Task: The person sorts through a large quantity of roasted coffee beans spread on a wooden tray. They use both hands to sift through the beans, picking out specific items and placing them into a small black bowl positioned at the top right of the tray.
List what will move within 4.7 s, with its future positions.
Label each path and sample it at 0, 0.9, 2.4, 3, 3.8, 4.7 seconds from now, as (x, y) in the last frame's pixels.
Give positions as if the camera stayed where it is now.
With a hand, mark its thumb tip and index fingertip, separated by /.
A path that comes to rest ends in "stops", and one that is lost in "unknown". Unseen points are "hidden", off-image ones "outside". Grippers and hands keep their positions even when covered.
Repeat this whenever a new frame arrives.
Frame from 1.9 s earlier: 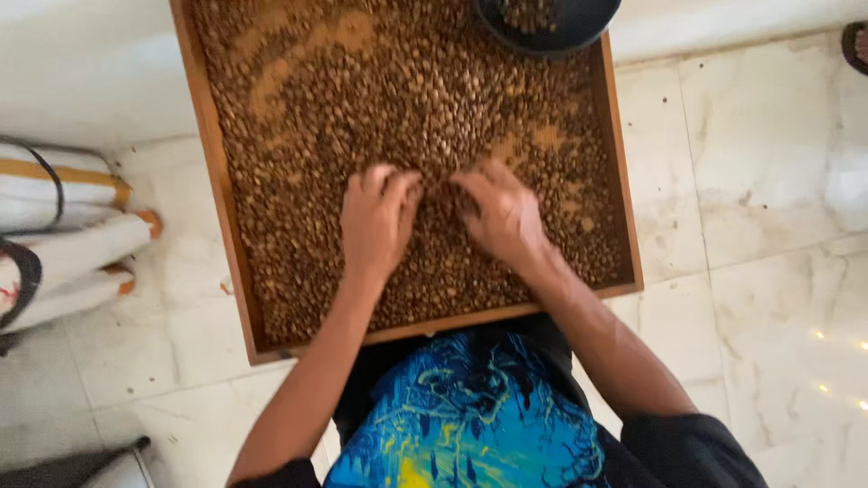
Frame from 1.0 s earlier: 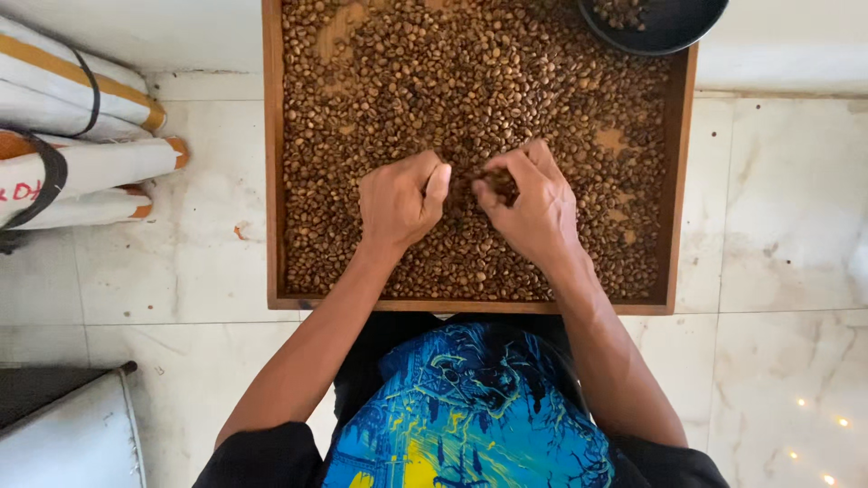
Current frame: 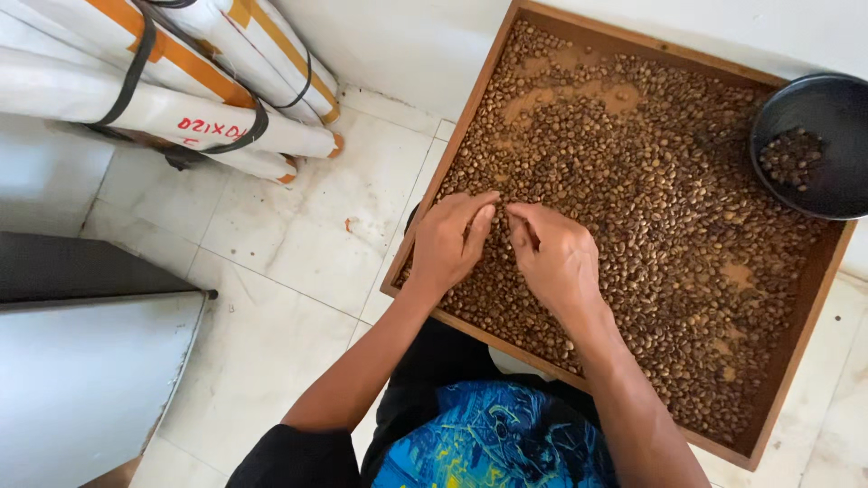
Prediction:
roasted coffee beans: (631, 224) (612, 232) (635, 220) (631, 223) (621, 229) (631, 222)
left hand: (486, 207)/(502, 191) (464, 212)/(481, 195) (567, 296)/(562, 237) (611, 269)/(624, 251) (596, 282)/(607, 272) (598, 247)/(609, 244)
right hand: (518, 217)/(510, 208) (518, 229)/(497, 218) (590, 284)/(605, 260) (660, 309)/(674, 283) (659, 322)/(664, 304) (620, 270)/(638, 238)

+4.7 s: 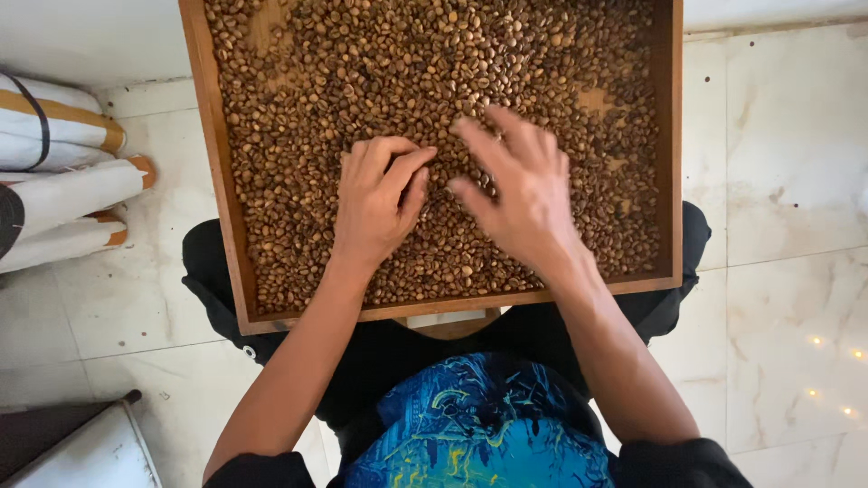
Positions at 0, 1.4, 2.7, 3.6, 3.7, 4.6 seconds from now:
roasted coffee beans: (441, 115) (446, 149) (444, 111) (438, 119) (437, 124) (438, 141)
left hand: (421, 166)/(434, 155) (461, 202)/(449, 195) (426, 145)/(422, 128) (464, 200)/(440, 123) (447, 198)/(414, 119) (426, 152)/(384, 75)
right hand: (461, 177)/(460, 130) (534, 246)/(534, 226) (511, 148)/(499, 124) (472, 189)/(471, 140) (484, 186)/(492, 136) (489, 152)/(506, 83)

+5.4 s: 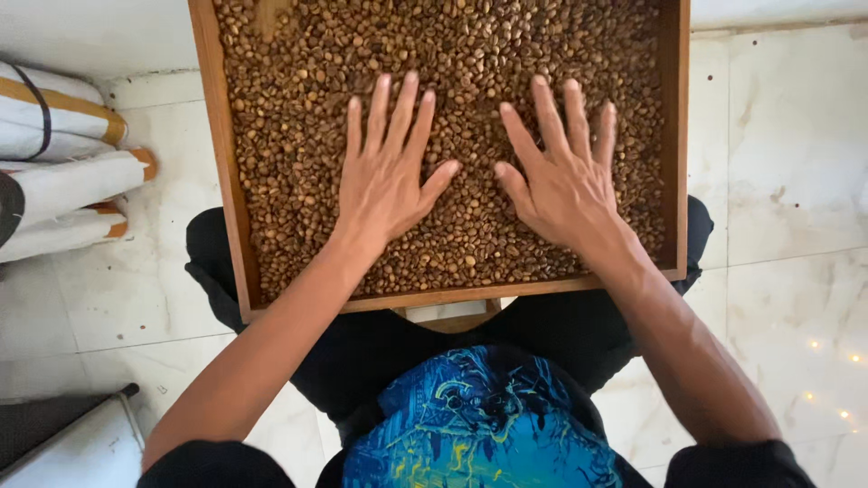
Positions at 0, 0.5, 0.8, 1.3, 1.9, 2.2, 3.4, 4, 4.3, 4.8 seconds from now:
roasted coffee beans: (450, 122) (450, 133) (451, 128) (448, 124) (432, 118) (439, 127) (448, 143) (471, 102) stops
left hand: (458, 162)/(432, 90) (419, 173)/(378, 112) (417, 174)/(380, 111) (445, 204)/(423, 129) (418, 183)/(410, 188) (401, 189)/(395, 199) (445, 224)/(425, 233) (517, 226)/(507, 218) (522, 212)/(523, 189) (488, 140)/(494, 133)
right hand: (499, 165)/(504, 104) (509, 178)/(531, 114) (518, 184)/(528, 130) (489, 189)/(505, 123) (462, 176)/(465, 179) (503, 171)/(500, 202) (509, 236)/(500, 231) (539, 218)/(520, 202) (530, 207)/(517, 187) (574, 167)/(554, 156)

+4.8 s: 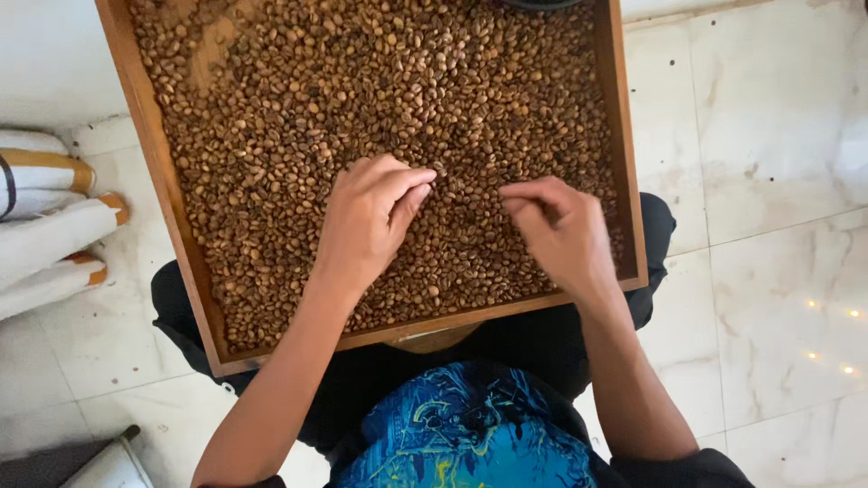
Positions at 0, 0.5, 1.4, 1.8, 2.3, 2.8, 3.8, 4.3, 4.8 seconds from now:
roasted coffee beans: (393, 136) (383, 132) (379, 118) (389, 105) (407, 88) (407, 88) (356, 170) (342, 192) (342, 190)
left hand: (426, 188)/(434, 177) (393, 178)/(402, 171) (383, 187)/(392, 180) (408, 186)/(401, 191) (523, 116)/(518, 124) outside (348, 214)/(355, 198) (330, 227)/(341, 217) (312, 240)/(322, 222)
right hand: (517, 203)/(496, 194) (443, 198)/(440, 193) (423, 187)/(413, 176) (458, 182)/(445, 179) (555, 138)/(545, 97) outside (432, 187)/(418, 172) (387, 198)/(383, 184) (400, 216)/(393, 206)

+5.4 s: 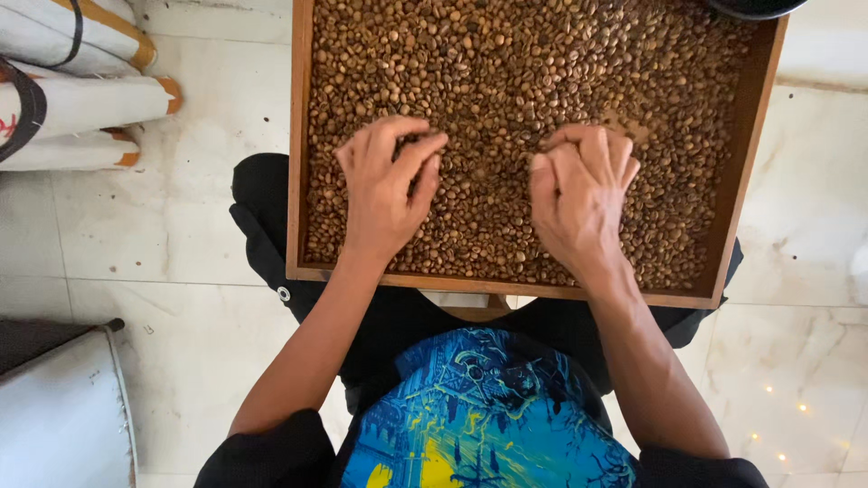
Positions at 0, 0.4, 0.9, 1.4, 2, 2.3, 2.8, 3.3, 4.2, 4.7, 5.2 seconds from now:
roasted coffee beans: (518, 108) (513, 117) (484, 122) (496, 125) (494, 128) (494, 128) (501, 131) (532, 69) (545, 86) (543, 105) (532, 123)
left hand: (436, 157)/(445, 144) (390, 162)/(405, 143) (319, 176)/(325, 155) (382, 187)/(374, 179) (381, 192)/(395, 167) (357, 187)/(371, 176) (420, 210)/(408, 205) (504, 163)/(500, 156) (525, 112)/(530, 100) (507, 177)/(513, 156) (472, 222)/(463, 151)
right hand: (549, 158)/(546, 185) (494, 192)/(490, 182) (411, 173)/(405, 174) (414, 184)/(407, 179) (416, 173)/(391, 182) (453, 190)/(428, 162) (451, 196)/(443, 177) (517, 160)/(517, 145) (599, 128)/(615, 96) (578, 184)/(570, 144) (499, 212)/(497, 168)

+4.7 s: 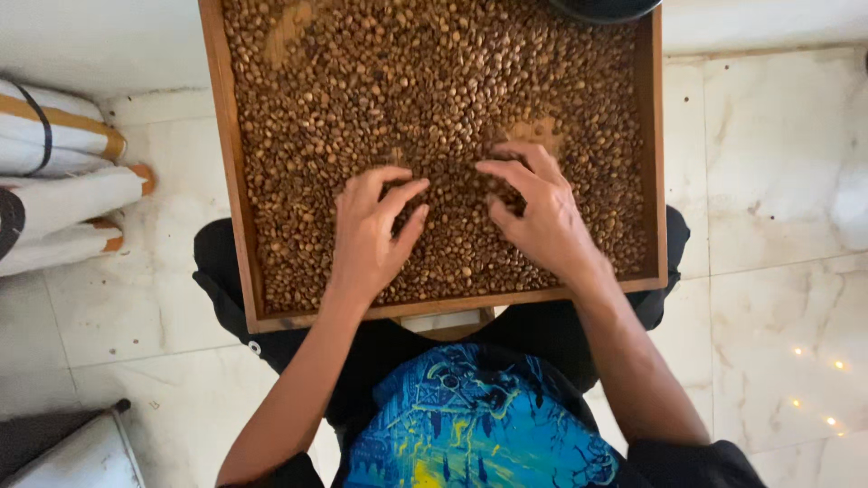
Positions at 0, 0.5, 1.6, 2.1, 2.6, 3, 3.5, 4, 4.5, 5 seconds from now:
roasted coffee beans: (441, 136) (440, 151) (406, 173) (420, 164) (430, 157) (436, 158) (446, 158) stops
left hand: (425, 205)/(427, 186) (412, 251)/(383, 190) (323, 235)/(318, 220) (338, 212)/(340, 233) (377, 196)/(371, 219) (422, 189)/(418, 201) (447, 197)/(440, 197) (471, 225)/(477, 210) (471, 195)/(465, 185) (456, 192)/(427, 192)
right hand: (495, 198)/(475, 164) (434, 236)/(422, 198) (359, 200)/(350, 189) (433, 162)/(461, 202) (465, 149)/(491, 189) (497, 140)/(501, 154) (544, 186)/(517, 167) (510, 233)/(507, 226) (526, 202)/(527, 191) (501, 173)/(490, 165)

